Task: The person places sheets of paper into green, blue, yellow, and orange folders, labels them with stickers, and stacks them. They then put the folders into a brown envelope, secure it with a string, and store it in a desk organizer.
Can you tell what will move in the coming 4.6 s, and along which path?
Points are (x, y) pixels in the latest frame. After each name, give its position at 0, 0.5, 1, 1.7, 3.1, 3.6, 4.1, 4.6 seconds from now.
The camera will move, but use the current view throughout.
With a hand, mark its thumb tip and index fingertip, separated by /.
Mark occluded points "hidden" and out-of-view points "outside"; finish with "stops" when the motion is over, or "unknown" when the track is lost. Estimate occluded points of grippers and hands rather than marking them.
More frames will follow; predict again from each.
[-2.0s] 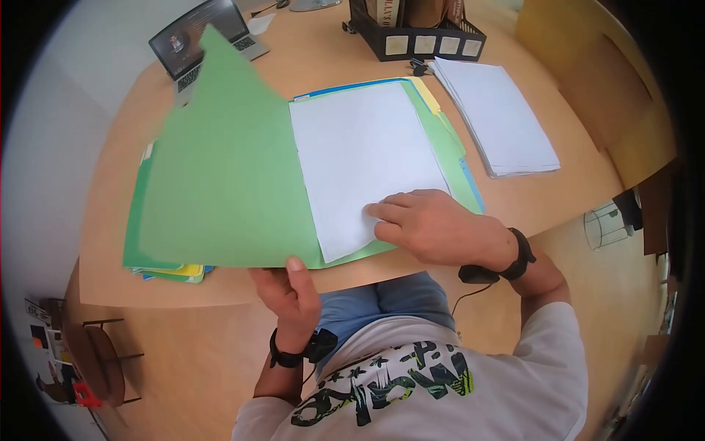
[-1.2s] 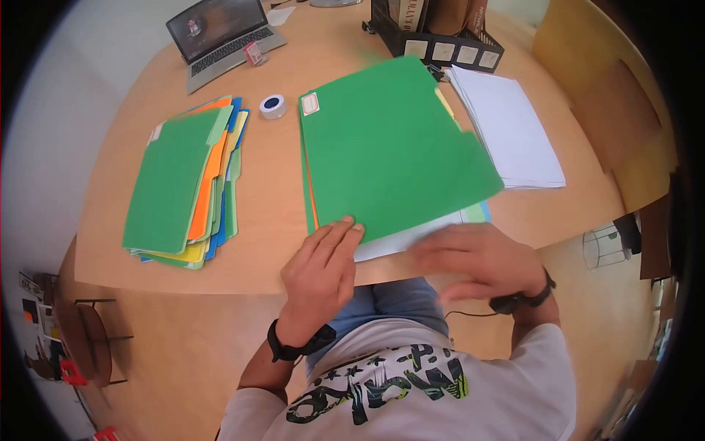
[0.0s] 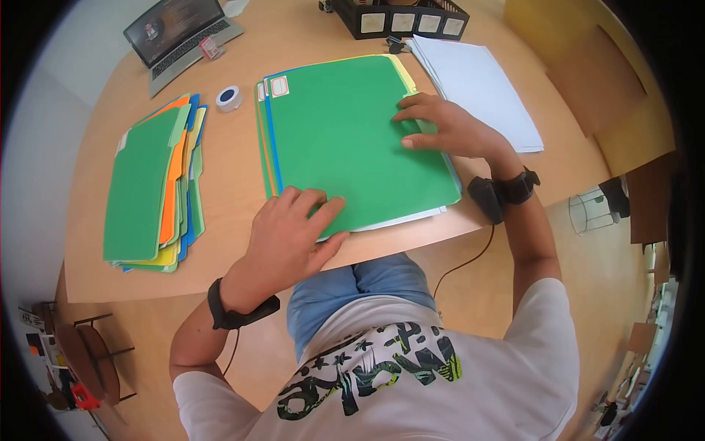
left hand: (338, 234)/(340, 205) (322, 227)/(330, 212) (349, 231)/(344, 201) (305, 88)/(300, 78) (303, 112)/(299, 96) (356, 235)/(347, 194) (364, 230)/(351, 193) (361, 226)/(364, 205)
right hand: (407, 142)/(402, 114) (432, 83)/(430, 92) (427, 113)/(422, 105) (376, 84)/(366, 69) (370, 102)/(365, 93) (450, 125)/(453, 133) (455, 215)/(449, 195) (449, 198)/(453, 185)

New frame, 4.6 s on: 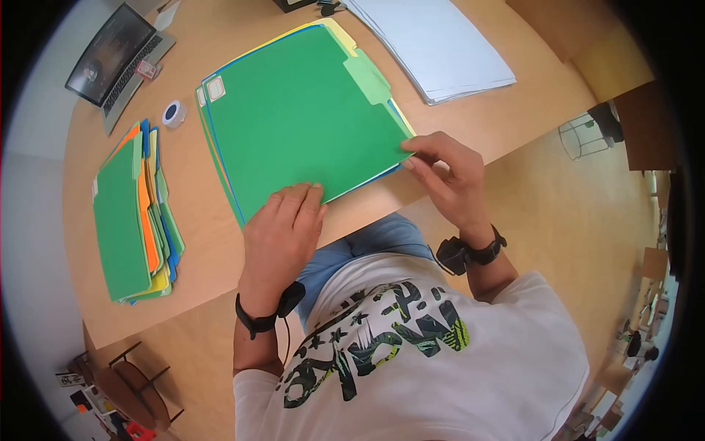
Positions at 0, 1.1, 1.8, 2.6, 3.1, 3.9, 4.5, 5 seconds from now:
green file folder: (300, 119) (284, 124) (283, 120) (216, 155) (210, 169) (210, 167) (309, 122) (309, 118)
white paper sheet: hidden (340, 173) (336, 174) (279, 123) (284, 140) (289, 140) hidden hidden
black binder clips: (328, 8) (328, 8) (328, 8) outside (249, 33) (256, 29) (377, 2) (360, 26)
left hand: (321, 209)/(316, 189) (279, 222)/(268, 218) (231, 229)/(223, 193) (194, 234)/(206, 213) (188, 238)/(204, 217) (197, 243)/(205, 221) (292, 222)/(263, 189) (301, 218)/(269, 187)
right hand: (407, 159)/(408, 144) (389, 159)/(384, 148) (407, 138)/(401, 110) outside (247, 31)/(258, 33) (256, 27)/(257, 30) (381, 4)/outside (368, 35)/(367, 15)

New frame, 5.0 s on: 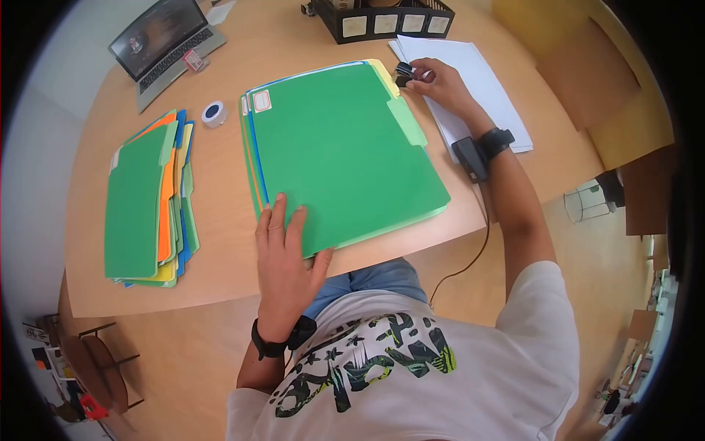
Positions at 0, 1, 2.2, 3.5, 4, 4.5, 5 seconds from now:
green file folder: (344, 152) (338, 155) (338, 155) (340, 161) (340, 156) (379, 176) (134, 158)
left hand: (323, 244)/(301, 210) (318, 253)/(300, 209) (222, 125)/(206, 106) (288, 261)/(261, 231) (296, 265)/(284, 248) (306, 280)/(318, 267) (101, 245)/(101, 226)
right hand: (410, 85)/(412, 65) (380, 69)/(380, 62) (283, 106)/(264, 109) (459, 211)/(456, 181) (438, 196)/(447, 174) (488, 226)/(481, 192) (421, 209)/(427, 175)

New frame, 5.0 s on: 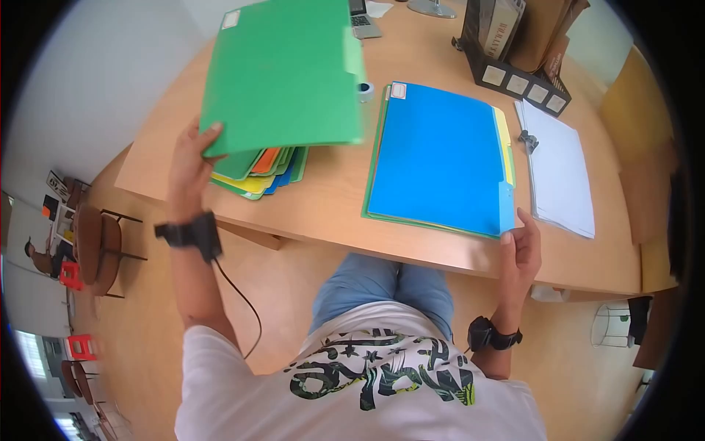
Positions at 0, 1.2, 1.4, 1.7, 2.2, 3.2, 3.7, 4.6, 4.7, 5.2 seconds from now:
green file folder: (286, 77) (244, 114) stops
blue file folder: (441, 157) (452, 161) (451, 163) (447, 162) (453, 169) (435, 162) (404, 148) (376, 136) stops
white paper sheet: (557, 168) (557, 168) (557, 168) (557, 168) (555, 170) (575, 175) (525, 119) (452, 163) stops
black binder clips: (529, 141) (529, 141) (529, 141) (529, 141) (529, 141) (529, 141) (529, 141) (529, 141) (529, 141) (538, 120)
left hand: (218, 122)/(222, 110) (435, 228)/(437, 193) (436, 222)/(436, 195) (419, 206)/(424, 194) (424, 197)/(419, 189) (388, 171)/(390, 168) (358, 173)/(367, 161) (367, 179)/(379, 179) (367, 181)/(376, 183) (370, 178)/(381, 186)
right hand: (506, 234)/(520, 211) (507, 236)/(509, 217) (503, 234)/(505, 217) (496, 233)/(499, 220) (538, 217)/(550, 191) (615, 186)/(617, 179) (519, 182)/(507, 156) (415, 221)/(412, 188) (466, 178)/(473, 141) (541, 121)/(542, 113)

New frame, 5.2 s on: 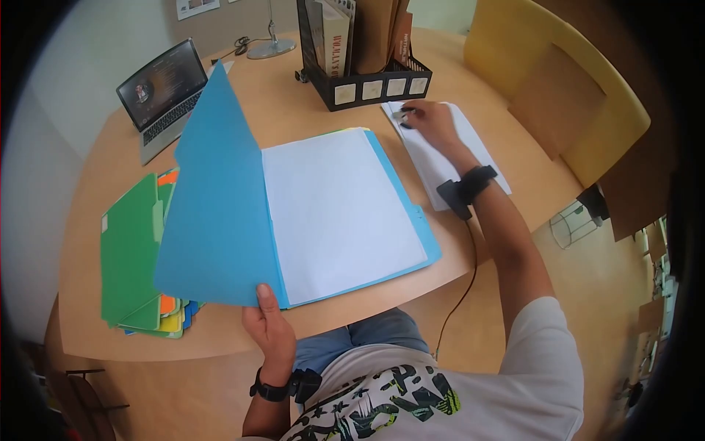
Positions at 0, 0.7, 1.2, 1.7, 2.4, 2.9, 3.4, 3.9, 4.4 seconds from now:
blue file folder: (253, 220) (342, 201) (341, 211) (331, 218) stops
black binder clips: (405, 117) (488, 141) (488, 141) (488, 141) (488, 141) (488, 141) (488, 141) (476, 118) (464, 97)
white sticker roll: (223, 179) (223, 179) (223, 179) (223, 179) (230, 175) (231, 159) (229, 177) stops
left hand: (259, 285)/(275, 283) (313, 289)/(316, 251) (340, 292)/(323, 259) (342, 291)/(320, 257) (233, 179)/(217, 163) (236, 162)/(231, 155) (238, 178)/(218, 157) (283, 226)/(270, 187) (280, 226)/(271, 187)
right hand: (409, 116)/(406, 107) (440, 137)/(430, 135) (358, 208)/(350, 193) (264, 181)/(261, 164) (251, 184)/(241, 162) (244, 163)/(231, 157) (282, 171)/(258, 159) (450, 94)/(440, 78) (468, 105)/(471, 109)

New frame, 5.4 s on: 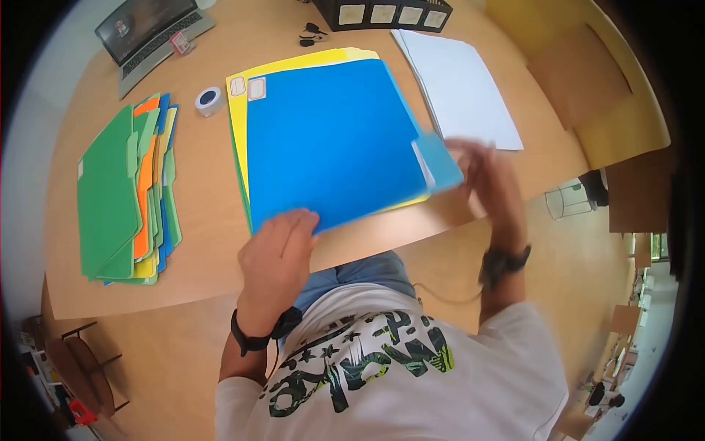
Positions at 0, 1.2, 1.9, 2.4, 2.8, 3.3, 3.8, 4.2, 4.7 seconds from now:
blue file folder: (336, 143) (112, 192) (131, 190) stops
yellow file folder: (239, 127) (317, 143) (326, 137) (312, 149) (253, 160) (254, 162) (253, 163) (251, 166) (230, 166)
white paper sheet: (423, 165) (137, 212) stops
white paper sheet: (460, 88) (460, 88) (460, 88) (460, 88) (460, 88) (460, 92) (460, 89) (368, 71) (303, 141)
left hand: (315, 235)/(315, 217) (110, 269)/(110, 230) (334, 215)/(316, 186) (275, 203)/(263, 190) (241, 223)/(234, 209) (242, 222)/(241, 215) (243, 221)/(246, 221) (241, 225)/(248, 223) (245, 225)/(254, 229)
right hand: (489, 144)/(450, 144) (421, 186)/(415, 172) (435, 191)/(434, 156) (411, 193)/(410, 174) (458, 141)/(472, 112) (460, 141)/(461, 131) (473, 131)/(477, 132) (379, 163)/(375, 148) (312, 220)/(308, 212)

